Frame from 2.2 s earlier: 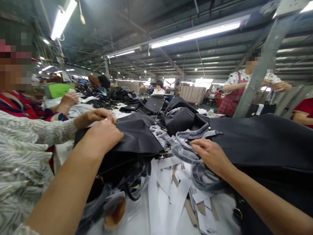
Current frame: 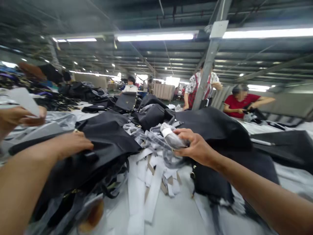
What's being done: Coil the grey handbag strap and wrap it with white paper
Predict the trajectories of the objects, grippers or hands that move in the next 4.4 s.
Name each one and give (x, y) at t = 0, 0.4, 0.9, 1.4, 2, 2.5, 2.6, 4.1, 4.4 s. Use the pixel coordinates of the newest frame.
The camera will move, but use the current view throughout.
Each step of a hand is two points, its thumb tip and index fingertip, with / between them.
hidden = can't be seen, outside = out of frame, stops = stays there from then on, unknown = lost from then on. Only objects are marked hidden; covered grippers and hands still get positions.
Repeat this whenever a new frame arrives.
coiled grey plastic-wrapped strap: (171, 139) outside outside outside outside outside outside hidden outside
brown and white paper strip: hidden hidden hidden hidden hidden hidden hidden (170, 167) (201, 181)
left hand: (193, 231)/(184, 218) outside outside outside outside outside outside (90, 165)/(109, 180) outside
right hand: (175, 149)/(175, 144) outside outside outside outside outside outside (172, 165)/(171, 167) (205, 184)/(194, 174)

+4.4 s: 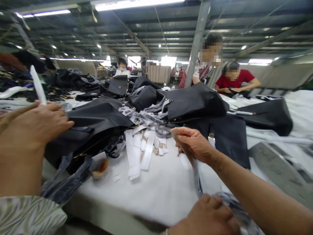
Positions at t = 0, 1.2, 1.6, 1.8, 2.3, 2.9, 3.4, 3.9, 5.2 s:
coiled grey plastic-wrapped strap: (234, 208) (241, 211) (239, 209) (239, 213) (235, 207) (230, 205) (236, 211) (244, 217) (237, 215)
brown and white paper strip: (175, 134) outside outside outside outside outside outside outside (239, 225)
left hand: outside/(233, 229) outside/(232, 208) outside/(226, 206) outside/(226, 213) outside/(231, 208) (236, 234)/(231, 215) (237, 233)/(238, 218) (234, 234)/(239, 230) (232, 222)/(235, 215)
right hand: (176, 135)/(172, 132) (242, 227)/(234, 212) (238, 225)/(228, 208) outside/(235, 223) outside/(231, 229) (240, 214)/(231, 213) outside/(260, 232) outside (233, 203)/(234, 207)

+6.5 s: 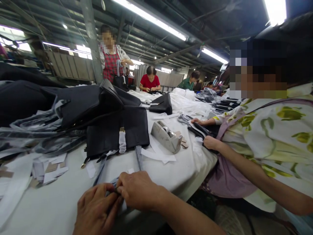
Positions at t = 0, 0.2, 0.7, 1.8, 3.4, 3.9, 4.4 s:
coiled grey plastic-wrapped strap: (115, 187) (112, 189) (116, 189) (118, 190) (115, 194) (122, 190) (120, 189)
brown and white paper strip: (115, 190) (114, 189) (118, 192) (119, 203) (114, 213) hidden hidden
left hand: (118, 200)/(119, 196) (118, 198)/(119, 197) (120, 199)/(119, 200) (114, 204)/(119, 204) (112, 211)/(116, 206) (117, 211)/(116, 210) (114, 213)/(119, 203)
right hand: (118, 192)/(118, 185) (120, 191)/(117, 189) (120, 192)/(121, 194) (124, 203)/(117, 208) (122, 211)/(110, 219) unknown

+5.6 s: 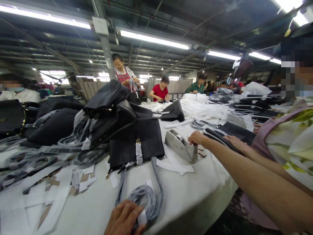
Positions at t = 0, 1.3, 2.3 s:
piece of clear tape: hidden (197, 157) (138, 216)
left hand: (143, 223)/(142, 208) (143, 226)/(144, 210) (140, 222)/(142, 215)
right hand: (185, 138)/(187, 141) (195, 160)/(198, 167) (141, 214)/(142, 230)

